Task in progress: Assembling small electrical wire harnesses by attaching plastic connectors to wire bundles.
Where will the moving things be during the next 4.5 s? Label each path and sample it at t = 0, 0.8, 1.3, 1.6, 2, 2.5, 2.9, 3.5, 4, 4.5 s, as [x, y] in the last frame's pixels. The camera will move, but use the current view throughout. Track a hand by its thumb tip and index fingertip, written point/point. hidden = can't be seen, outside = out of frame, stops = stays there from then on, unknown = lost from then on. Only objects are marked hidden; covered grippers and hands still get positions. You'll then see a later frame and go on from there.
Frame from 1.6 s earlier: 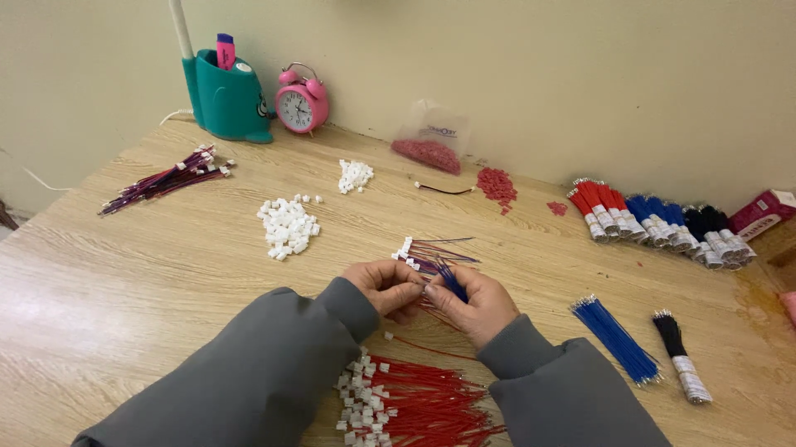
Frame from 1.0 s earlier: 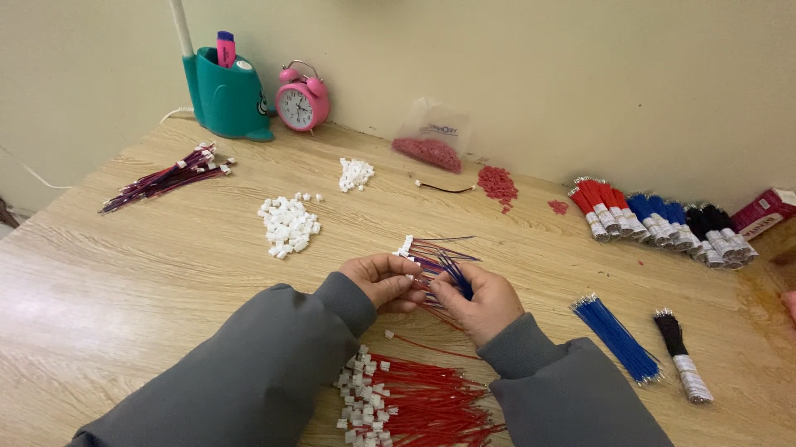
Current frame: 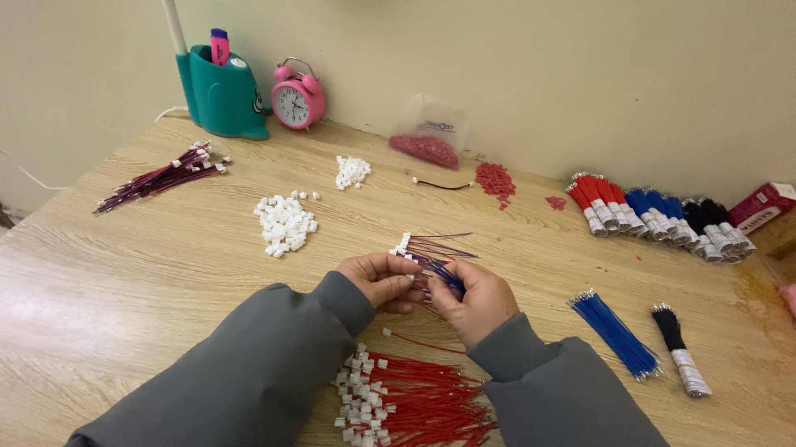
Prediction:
small bunch of blue wires: [450, 278] [452, 259] [433, 303] [439, 294] [431, 279] [449, 275] [447, 277] [441, 276] [436, 278] [405, 338]
red wire with white connector: [433, 305] [434, 288] hidden hidden hidden hidden hidden hidden hidden hidden
red wire with white connector: [429, 346] [429, 346] [439, 316] [431, 304] [428, 304] [429, 304] [429, 303] [426, 300] [424, 300] [433, 284]
left hand: [410, 282]/[417, 271] [396, 275]/[402, 265] [392, 270]/[404, 263] [408, 292]/[413, 281] [411, 285]/[412, 277] [404, 279]/[411, 273] [404, 278]/[412, 268] [405, 274]/[411, 267] [409, 279]/[415, 269] [399, 268]/[405, 256]
right hand: [431, 283]/[434, 285] [441, 266]/[437, 267] [428, 316]/[432, 311] [429, 306]/[432, 305] [429, 286]/[421, 294] [428, 275]/[428, 278] [424, 279]/[425, 279] [425, 281]/[426, 284] [421, 279]/[423, 285] [393, 371]/[408, 344]

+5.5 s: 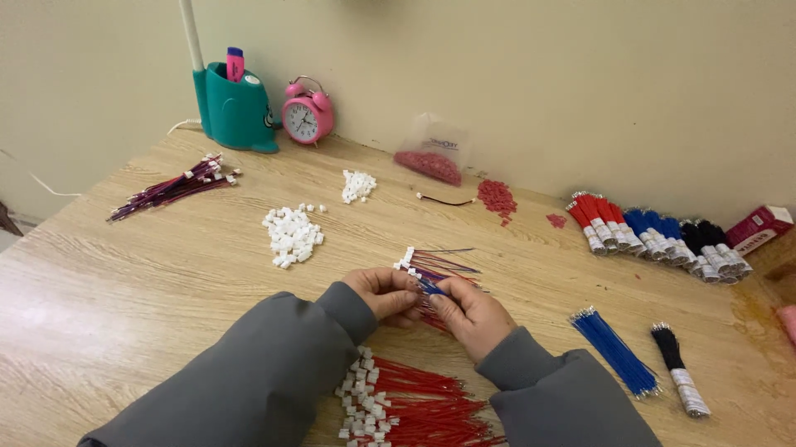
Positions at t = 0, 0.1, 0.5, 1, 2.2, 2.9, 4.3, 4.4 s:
small bunch of blue wires: [435, 289] [436, 291] [443, 296] [451, 290] [451, 294] [450, 279] [442, 292] [441, 290]
right hand: [433, 300]/[429, 299] [433, 300]/[431, 303] [429, 304]/[427, 298] [434, 295]/[434, 293] [437, 299]/[435, 298] [447, 283]/[447, 284] [436, 297]/[428, 303] [437, 298]/[429, 303]

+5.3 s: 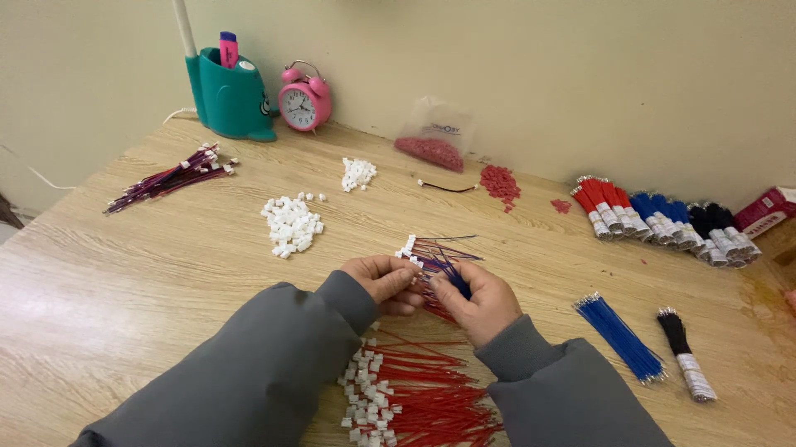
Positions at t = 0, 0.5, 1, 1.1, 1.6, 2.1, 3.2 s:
small bunch of blue wires: [458, 282] [455, 283] [452, 283] [450, 285] [445, 285] [471, 251] [445, 286]
red wire with white connector: [438, 307] [435, 307] [432, 305] [431, 306] [431, 306] [436, 287] hidden
red wire with white connector: [417, 343] [417, 343] [417, 343] [417, 343] [417, 343] [417, 343] [426, 293]
left hand: [410, 274]/[417, 274] [410, 270]/[417, 273] [413, 273]/[418, 275] [412, 272]/[417, 275] [415, 277]/[417, 281] [399, 266]/[401, 266] [394, 299]/[393, 291]
right hand: [436, 279]/[435, 281] [434, 291]/[435, 290] [431, 292]/[435, 290] [429, 292]/[433, 292] [428, 291]/[433, 295] [463, 259]/[459, 263] [423, 288]/[423, 287]

